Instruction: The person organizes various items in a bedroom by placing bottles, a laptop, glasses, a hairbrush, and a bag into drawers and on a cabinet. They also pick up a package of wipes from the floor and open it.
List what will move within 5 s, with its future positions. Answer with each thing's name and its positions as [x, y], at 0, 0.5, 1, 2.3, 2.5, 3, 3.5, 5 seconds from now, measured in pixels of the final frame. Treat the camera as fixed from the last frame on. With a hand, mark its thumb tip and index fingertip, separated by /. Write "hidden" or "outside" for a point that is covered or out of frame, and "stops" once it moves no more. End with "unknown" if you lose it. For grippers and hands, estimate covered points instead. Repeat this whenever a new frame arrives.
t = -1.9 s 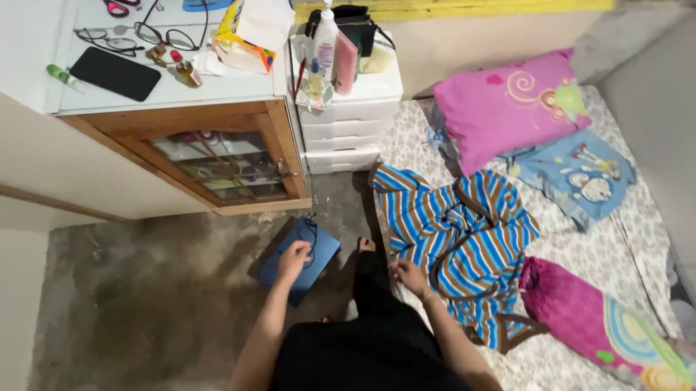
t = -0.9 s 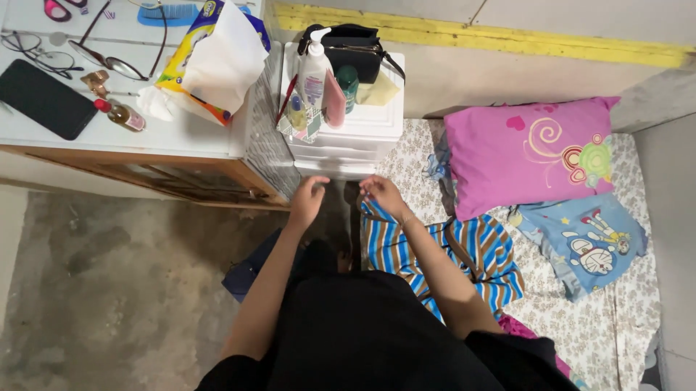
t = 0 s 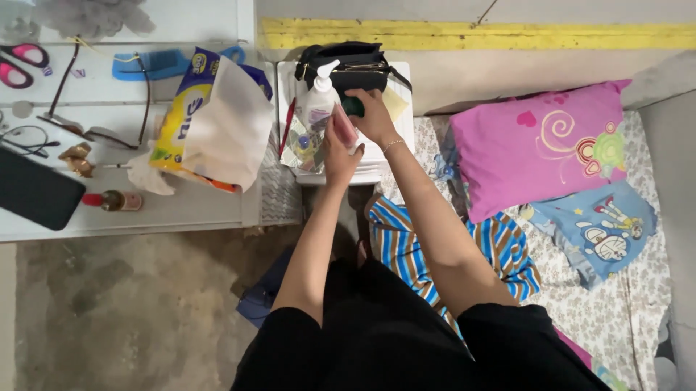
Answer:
pink tube: [344, 127] [352, 171] [343, 195] [341, 219] [346, 220] [330, 216] [331, 214] [358, 182]
dark green bottle: [352, 108] [355, 139] [334, 173] [336, 190] [357, 192] [354, 177] [335, 175] [334, 180]
white plastic drawer: [364, 168] [366, 167] [368, 166] [348, 220] stops
left hand: [364, 149]/[330, 115] [363, 176]/[343, 128] [348, 199]/[319, 162] [349, 214]/[337, 201] [357, 210]/[349, 200] [335, 201]/[330, 203] [330, 200]/[330, 203] [352, 237]/[341, 237]
right hand: [350, 119]/[345, 91] [349, 146]/[349, 120] [358, 174]/[351, 177] [380, 235]/[382, 234] [357, 215]/[358, 200] [347, 178]/[361, 173] [337, 177]/[350, 166] [357, 188]/[371, 177]

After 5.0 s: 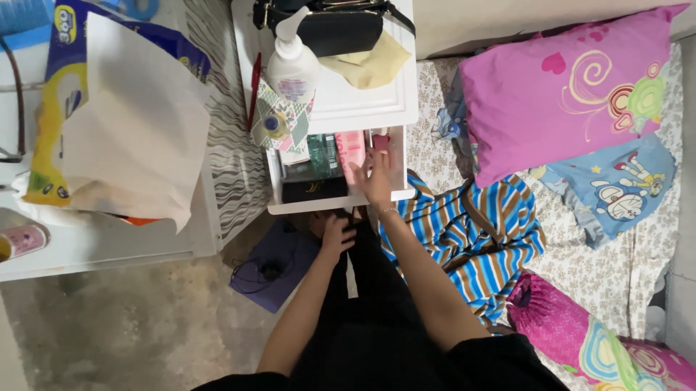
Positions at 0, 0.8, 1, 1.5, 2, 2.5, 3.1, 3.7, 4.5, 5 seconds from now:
small spray bottle with blue cap: [273, 126] [273, 126] [273, 126] [366, 132] [404, 133] [366, 150] [374, 155] [373, 149] [371, 154] [346, 121]
white pump lotion bottle: [293, 71] [293, 71] [293, 71] [293, 71] [293, 71] [293, 71] [293, 71] [293, 71] [293, 71] [312, 116]
white plastic drawer: [341, 201] [332, 143] [340, 140] [331, 145] [328, 147] [328, 170] [332, 149] [330, 147] [328, 181] [334, 188]
left hand: [347, 217]/[334, 215] [328, 151]/[331, 144] [328, 144]/[327, 140] [325, 138]/[310, 140] [331, 141]/[307, 159] [330, 162]/[319, 169] [327, 143]/[310, 154] [349, 159]/[342, 152] [349, 188]/[342, 177] [352, 195]/[348, 180]
right hand: [350, 164]/[367, 149] [328, 137]/[326, 126] [277, 144]/[284, 90] [355, 140]/[372, 114] [390, 140]/[407, 117] [357, 166]/[352, 152] [362, 151]/[359, 145] [361, 156]/[360, 153] [351, 157]/[355, 141] [318, 135]/[336, 118]

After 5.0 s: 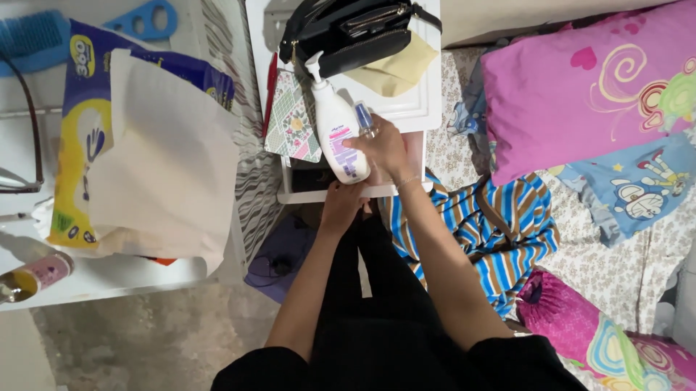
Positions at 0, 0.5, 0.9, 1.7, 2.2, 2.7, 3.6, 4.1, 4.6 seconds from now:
small spray bottle with blue cap: [368, 125] [397, 123] [407, 85] [399, 153] [401, 158] hidden hidden hidden hidden
white pump lotion bottle: [340, 133] [350, 119] [370, 71] [375, 84] stops
white plastic drawer: [352, 192] [352, 194] [352, 207] [356, 213] [358, 210] [356, 152] [353, 138] stops
left hand: [370, 198]/[366, 183] [369, 199]/[362, 187] [370, 211]/[367, 201] [376, 216]/[370, 205] [368, 213]/[371, 205] [366, 156]/[372, 147] [335, 199]/[339, 186] [310, 212]/[316, 202] [301, 206]/[307, 200]
right hand: [339, 142]/[357, 122] [361, 141]/[378, 114] [373, 83]/[399, 62] [384, 165]/[393, 159] [398, 172]/[394, 162] [383, 175]/[389, 162] [335, 138]/[331, 142] [306, 134]/[309, 131] [311, 136]/[312, 136]

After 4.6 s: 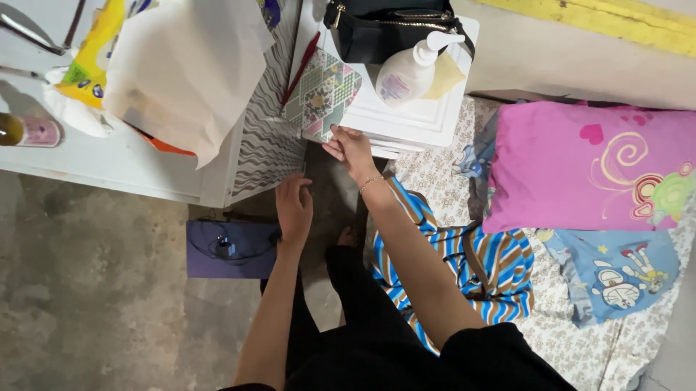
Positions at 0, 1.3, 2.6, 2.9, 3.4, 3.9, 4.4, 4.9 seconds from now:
white pump lotion bottle: [406, 76] hidden [383, 156] [368, 230] [351, 211] [354, 210] [349, 239] [349, 239]
floral patterned notebook: [322, 97] [319, 109] [319, 109] [319, 109] [319, 109] [319, 109] [319, 109] [338, 215]
white plastic drawer: hidden [361, 139] [341, 225] stops
left hand: [302, 188]/[310, 183] [338, 133]/[343, 134] [338, 214]/[342, 217] [308, 240]/[304, 222] [322, 172]/[317, 164] [353, 216]/[347, 175] [349, 204]/[354, 173] [292, 212]/[297, 194]
right hand: [332, 127]/[332, 130] [374, 146]/[364, 146] [396, 107]/[420, 94] [389, 206]/[394, 184] [360, 203]/[356, 185] [360, 194]/[360, 188] [320, 136]/[330, 125] [339, 226]/[327, 223]

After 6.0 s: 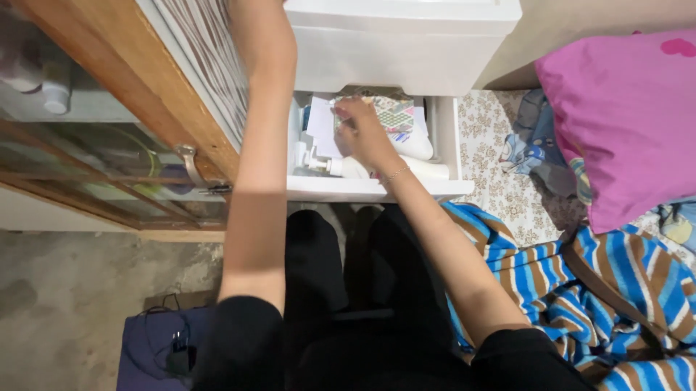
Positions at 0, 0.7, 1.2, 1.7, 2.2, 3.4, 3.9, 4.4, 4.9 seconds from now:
floral patterned notebook: [381, 115] [388, 130] [388, 130] [388, 130] [388, 130] hidden hidden hidden hidden
red pen: hidden [300, 140] [308, 168] [308, 168] [308, 168] [308, 168] hidden hidden hidden
yellow cloth: hidden hidden hidden [426, 29] [420, 129] [401, 126] [420, 122] [420, 122] hidden
white plastic drawer: [364, 189] [364, 189] [364, 189] [364, 189] [364, 189] [367, 165] [367, 150] [366, 130] [369, 125]
left hand: outside [297, 169]/[305, 157] [372, 108]/[375, 84] unknown
right hand: [342, 129]/[335, 109] [457, 50]/[440, 49] unknown

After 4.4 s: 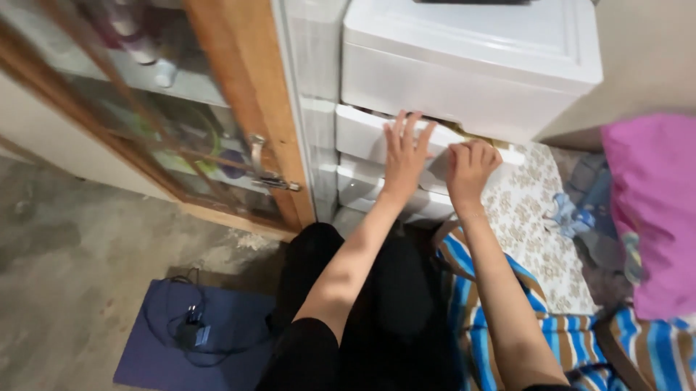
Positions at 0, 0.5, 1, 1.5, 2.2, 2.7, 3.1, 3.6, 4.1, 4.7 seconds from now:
white plastic drawer: [426, 147] [430, 143] [441, 130] stops
white plastic drawer: [413, 185] [413, 185] [413, 185] [413, 185] [413, 185] [432, 158] [429, 166] [426, 160] stops
white plastic drawer: [405, 206] [405, 206] [405, 206] [405, 206] [405, 206] [405, 206] [408, 197] [411, 189] [409, 211] [397, 239]
left hand: [434, 155]/[432, 126] [436, 150]/[427, 144] [404, 247]/[406, 241] [293, 262]/[296, 257] [278, 264]/[276, 263] [415, 161]/[411, 164] [401, 160]/[402, 176] [397, 174]/[379, 184] [392, 195]/[371, 211] [341, 249]/[340, 247]
right hand: [452, 146]/[453, 149] [455, 140]/[456, 144] [451, 269]/[446, 255] [436, 272]/[436, 254] [354, 230]/[350, 231] [445, 170]/[432, 176] [447, 178]/[424, 183] [433, 199]/[423, 205] [424, 225]/[416, 227] [393, 257]/[385, 256]

